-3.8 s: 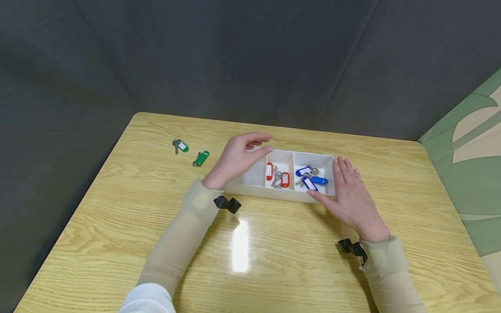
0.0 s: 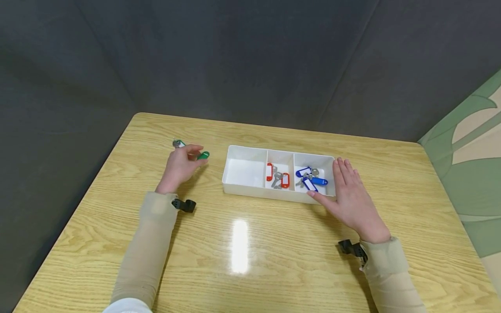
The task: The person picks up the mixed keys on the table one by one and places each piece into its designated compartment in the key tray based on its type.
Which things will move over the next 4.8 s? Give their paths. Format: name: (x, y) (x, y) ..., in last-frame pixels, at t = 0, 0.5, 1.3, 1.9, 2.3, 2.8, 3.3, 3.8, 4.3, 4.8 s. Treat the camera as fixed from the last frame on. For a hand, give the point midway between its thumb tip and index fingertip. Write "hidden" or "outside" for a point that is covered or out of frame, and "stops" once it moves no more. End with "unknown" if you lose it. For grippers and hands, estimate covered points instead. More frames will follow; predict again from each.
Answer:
key with green tag: (201, 156) (204, 161) (204, 163) (206, 164) (205, 162) (204, 161) (204, 159) (205, 156) (205, 151) (206, 145)
left hand: (210, 154) (209, 161) (211, 165) (212, 161) (211, 159) (210, 157) (210, 154) (209, 152) (208, 147) (208, 141)

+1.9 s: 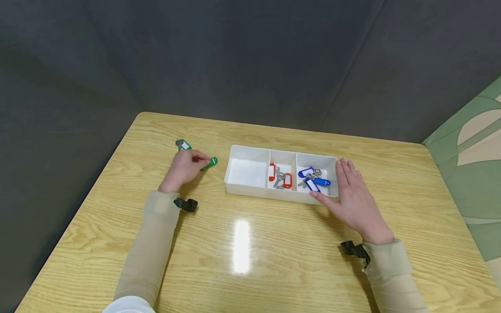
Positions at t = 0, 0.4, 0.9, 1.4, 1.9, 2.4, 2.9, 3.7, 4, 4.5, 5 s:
key with green tag: (208, 163) (207, 162) (206, 160) (206, 158) (208, 156) (207, 151) (208, 145) (209, 143) (209, 144) (215, 145) (226, 145)
left hand: (214, 161) (213, 159) (212, 157) (212, 154) (212, 152) (211, 147) (211, 140) (212, 138) (212, 139) (218, 140) (228, 141)

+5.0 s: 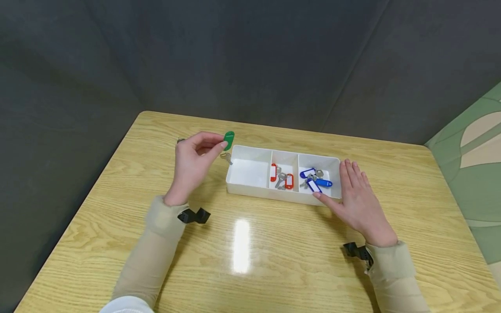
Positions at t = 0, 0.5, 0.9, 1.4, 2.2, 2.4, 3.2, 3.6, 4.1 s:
key with green tag: (228, 145) (242, 153) (245, 160) (244, 170) stops
left hand: (230, 141) (245, 149) (246, 150) (242, 145) (234, 140) (231, 138) (205, 127) (198, 124) unknown

